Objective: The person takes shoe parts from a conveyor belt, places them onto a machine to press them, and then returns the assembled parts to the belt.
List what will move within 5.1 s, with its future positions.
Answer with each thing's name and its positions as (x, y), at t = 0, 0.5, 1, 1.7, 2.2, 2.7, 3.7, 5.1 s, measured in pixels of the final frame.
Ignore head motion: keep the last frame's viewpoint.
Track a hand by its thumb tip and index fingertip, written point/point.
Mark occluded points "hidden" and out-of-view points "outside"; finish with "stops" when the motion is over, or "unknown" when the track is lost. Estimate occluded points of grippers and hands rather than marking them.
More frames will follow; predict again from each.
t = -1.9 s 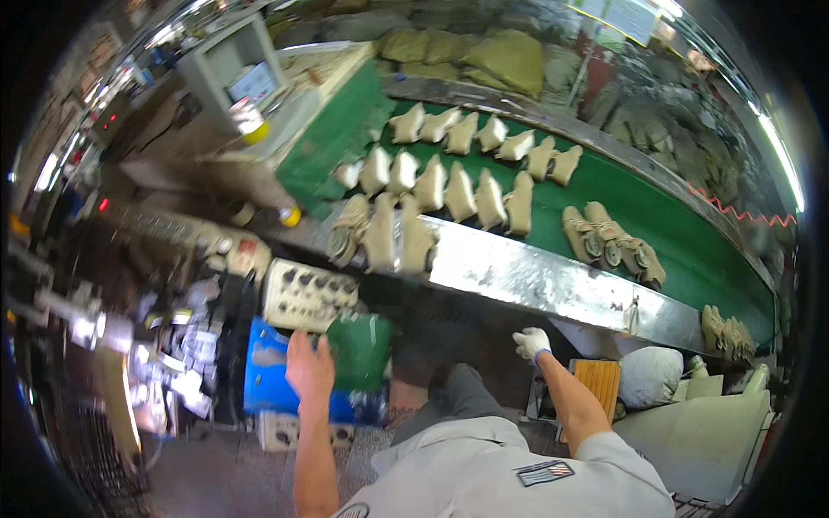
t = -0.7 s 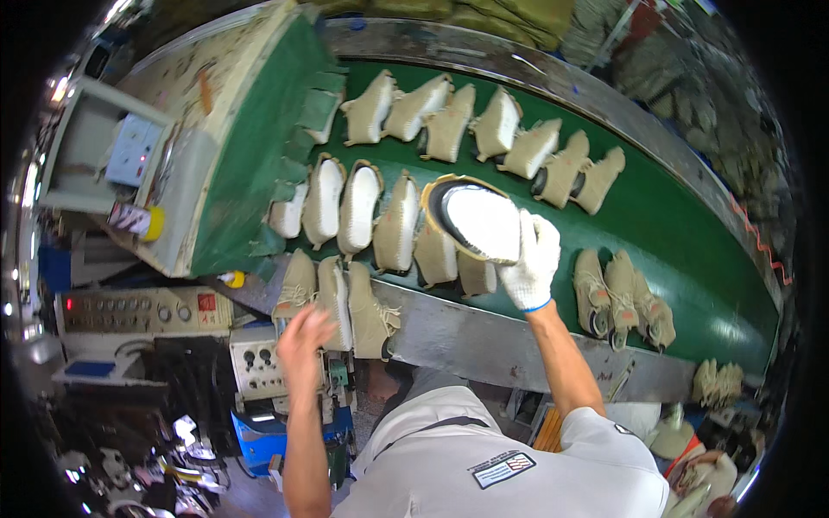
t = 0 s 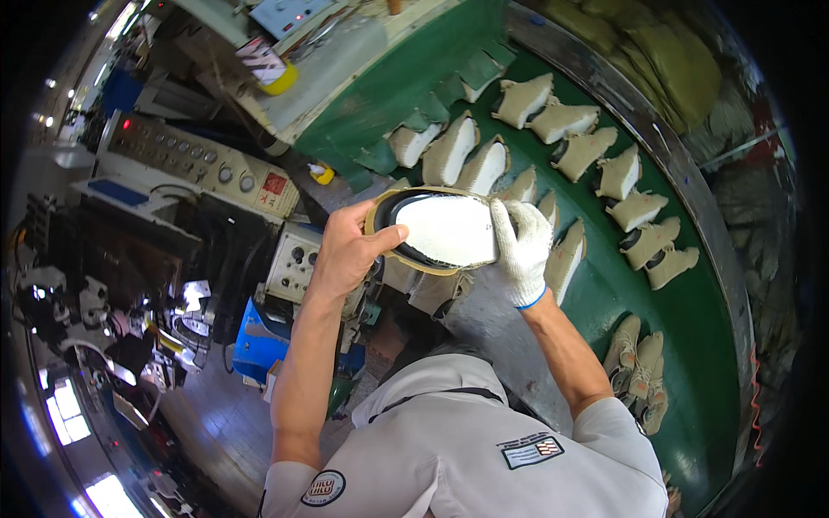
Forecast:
beige shoe on a last: (438, 231) (293, 283) (230, 325) (178, 335) (205, 340) (196, 345) (199, 333) (200, 356)
beige shoe on a last: (565, 259) (565, 259) (565, 259) (565, 259) (565, 259) (565, 259) (565, 259) (559, 233)
left hand: (405, 227)/(408, 212) (292, 264)/(297, 256) (225, 303)/(237, 298) (171, 326)/(185, 322) (204, 335)/(204, 328) (196, 344)/(194, 337) (219, 328)/(221, 317) (211, 350)/(200, 353)
right hand: (492, 243)/(496, 203) (403, 259)/(378, 219) (322, 299)/(288, 261) (257, 328)/(225, 281) (256, 291)/(254, 297) (205, 317)/(207, 304) (217, 299)/(220, 299) (552, 247)/(574, 250)

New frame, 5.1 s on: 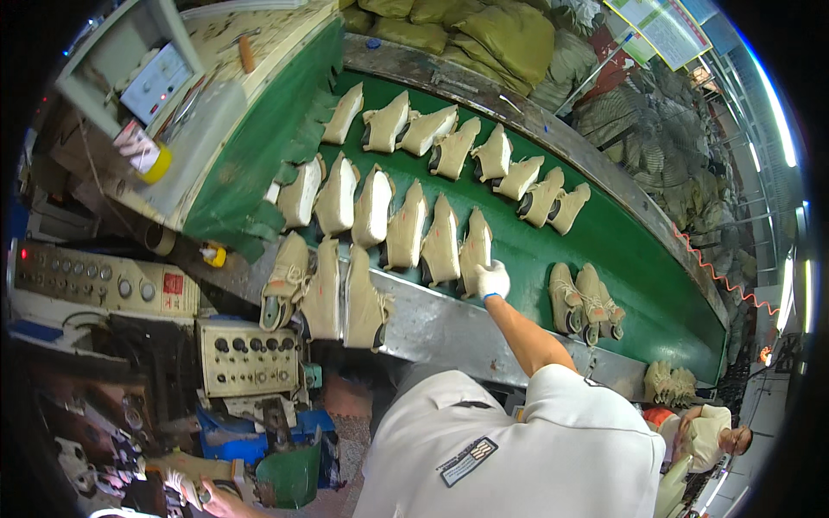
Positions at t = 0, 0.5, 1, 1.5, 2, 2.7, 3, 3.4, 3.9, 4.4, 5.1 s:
beige shoe on a last: (192, 486) (192, 475) (178, 470) hidden hidden hidden hidden hidden (273, 438) outside (309, 406)
beige shoe on a last: (475, 251) (498, 274) (401, 280) (222, 454) (184, 478) (185, 471) (185, 469) (194, 463) (185, 459) (185, 459) (195, 467)
left hand: (200, 477)/(188, 483) (203, 478)/(189, 480) (204, 465)/(189, 468) (209, 470)/(206, 454) (186, 468)/(180, 462) (205, 454)/(202, 442) (205, 451)/(205, 440) (207, 460)/(210, 443) (299, 435)/(288, 444) outside/(282, 516) (215, 455)/(193, 468)
right hand: (474, 265)/(493, 260) (492, 274)/(499, 258) (437, 270)/(411, 275) (227, 415)/(223, 406) (184, 436)/(182, 427) (183, 429)/(186, 429) (184, 424)/(189, 430) (188, 408)/(195, 411) (249, 356)/(250, 348) (265, 516)/(238, 480) (321, 398)/(295, 376)

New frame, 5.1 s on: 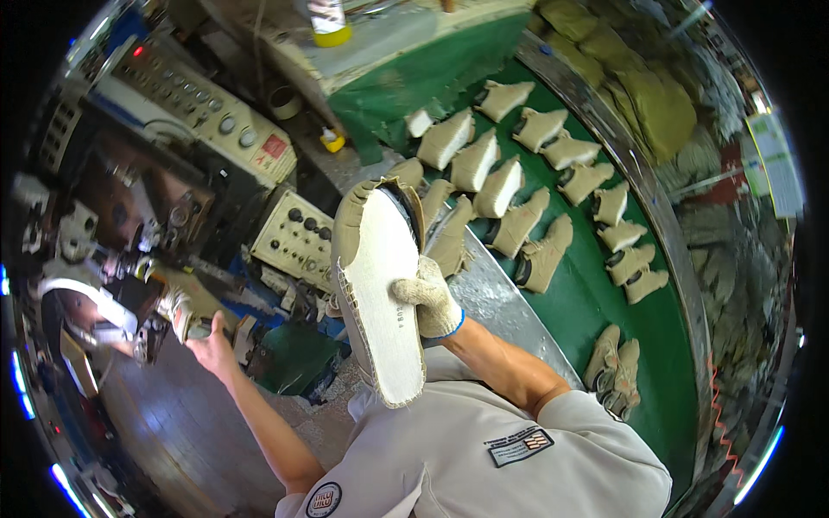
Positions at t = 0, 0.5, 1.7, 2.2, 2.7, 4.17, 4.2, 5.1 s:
beige shoe on a last: (381, 290) (438, 269) (471, 262) (468, 264) (491, 241) stops
beige shoe on a last: (188, 317) (213, 322) (374, 248) (372, 246) (438, 233) (479, 238) (479, 239) (480, 258)
left hand: (217, 317)/(185, 319) (206, 340)/(208, 328) (343, 272)/(403, 270) (345, 272)/(410, 271) (397, 260)/(451, 272) (450, 159)/(449, 157) (451, 159)/(449, 156) (451, 193)/(457, 182)
right hand: (397, 290)/(371, 262) (460, 266)/(418, 243) (482, 251)/(482, 246) (466, 261)/(486, 252) (457, 230)/(446, 198) (496, 228)/(488, 190) (498, 227)/(487, 190) (487, 239)/(455, 226)

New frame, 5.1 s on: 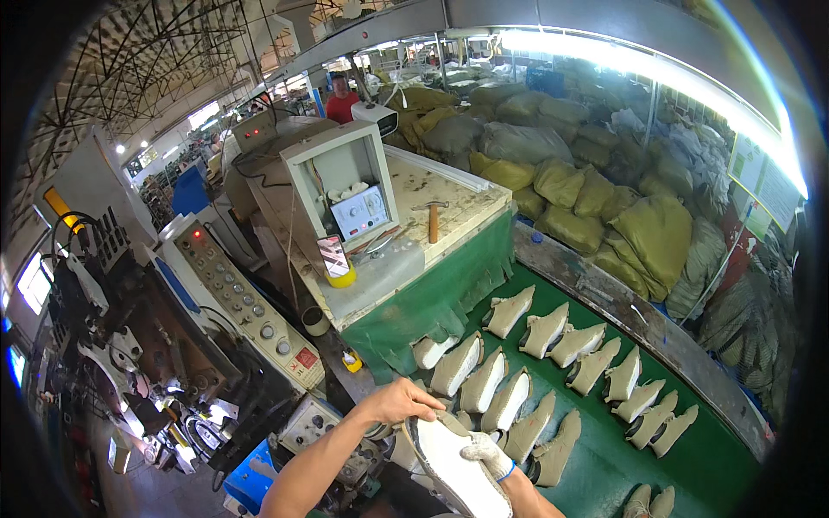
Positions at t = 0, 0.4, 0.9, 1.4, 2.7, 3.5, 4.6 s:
beige shoe on a last: (456, 466) (461, 461) (451, 447) (465, 473) (477, 481) (484, 486) (462, 438)
left hand: (433, 417)/(441, 407) (426, 421)/(431, 412) (421, 439)/(422, 432) (419, 443)/(420, 440) (440, 449)/(447, 439) (443, 454)/(443, 452) (447, 393)/(439, 401)
right hand: (462, 452)/(443, 441) (460, 450)/(444, 442) (463, 453)/(449, 441) (466, 473)/(446, 463) (468, 477)/(442, 462) (464, 479)/(437, 472) (476, 424)/(472, 419)

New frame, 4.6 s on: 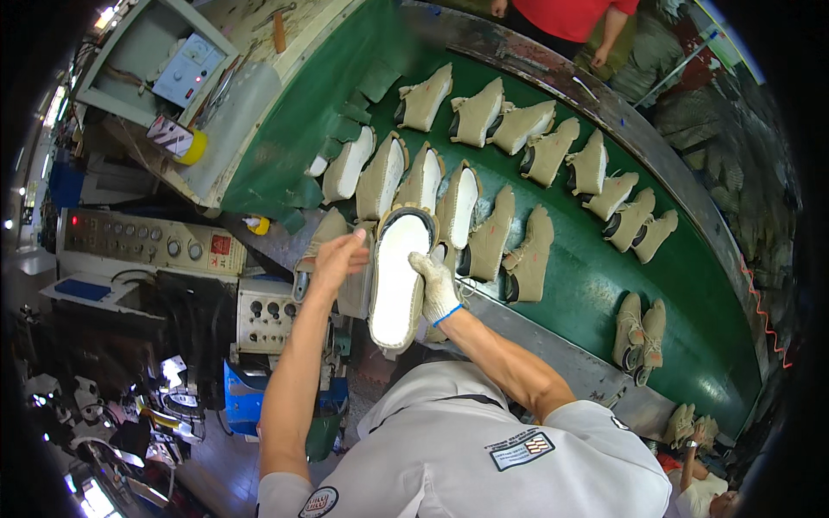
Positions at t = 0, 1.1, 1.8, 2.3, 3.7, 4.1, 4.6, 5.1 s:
beige shoe on a last: (402, 278) (421, 277) stops
beige shoe on a last: (588, 164) (588, 164) (609, 159) (559, 196) (188, 417) (190, 413) (196, 408) (202, 417)
left hand: (361, 231)/(360, 238) (246, 278)/(272, 269) (391, 235)/(392, 238) (349, 273)/(343, 262) (209, 414)/(210, 402) (216, 407)/(219, 395) (216, 406)/(217, 396) (211, 447)/(209, 445)
right hand: (413, 257)/(407, 248) (585, 251)/(582, 265) (574, 162)/(605, 156) (552, 223)/(533, 212) (191, 387)/(194, 388) (193, 385)/(197, 388) (195, 382)/(202, 388) (336, 301)/(336, 297)

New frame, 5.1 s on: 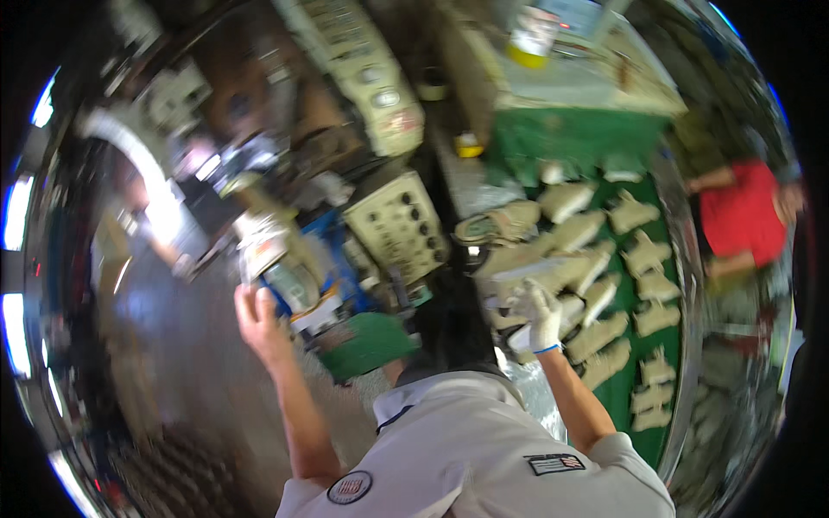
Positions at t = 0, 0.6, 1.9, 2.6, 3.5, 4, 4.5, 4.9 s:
beige shoe on a last: (275, 253) (192, 271) (382, 310) (593, 336) (607, 398) stops
beige shoe on a last: (653, 360) (653, 360) (653, 360) (653, 360) (655, 344) (656, 282) (603, 254) (508, 275)
left hand: (256, 294)/(246, 286) (234, 272)/(212, 270) (341, 346)/(381, 305) (514, 309)/(507, 302) (525, 318)/(510, 313) (667, 280)/(653, 258) (575, 256)/(588, 247) (495, 220)/(484, 182)
right hand: (532, 288)/(522, 282) (605, 332)/(602, 332) (439, 313)/(417, 256) (609, 332)/(616, 312) (653, 343)/(648, 349) (640, 317)/(666, 323) (582, 305)/(627, 293) (529, 313)/(570, 284)

